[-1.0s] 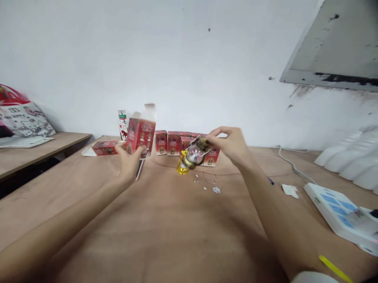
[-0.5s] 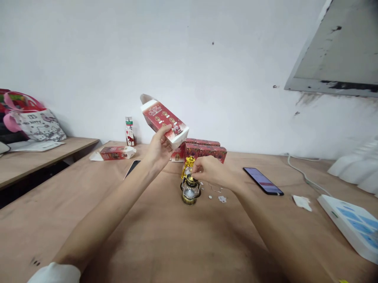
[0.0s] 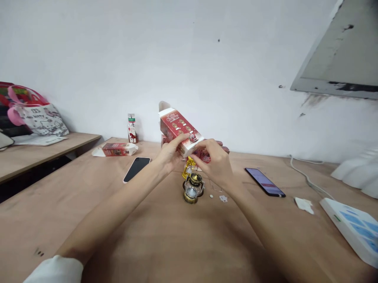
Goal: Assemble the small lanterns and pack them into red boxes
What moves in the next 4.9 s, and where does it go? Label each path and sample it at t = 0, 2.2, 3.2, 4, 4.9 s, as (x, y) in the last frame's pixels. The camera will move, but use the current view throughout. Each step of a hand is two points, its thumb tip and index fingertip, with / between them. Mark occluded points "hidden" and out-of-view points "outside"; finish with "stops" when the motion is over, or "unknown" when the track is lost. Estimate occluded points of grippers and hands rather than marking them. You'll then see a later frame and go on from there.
open red cardboard box: (180, 130) (119, 150) stops
small bronze lantern: (193, 188) (192, 191) (191, 143) (193, 144) (201, 156)
left hand: (190, 135)/(187, 135) (118, 140)/(107, 139) (193, 156)/(184, 145) (196, 156)/(189, 144) (205, 169)/(203, 152)
right hand: (194, 154)/(194, 152) (193, 188)/(189, 176) (198, 156)/(198, 152) (209, 146)/(212, 150) (214, 140)/(215, 145)

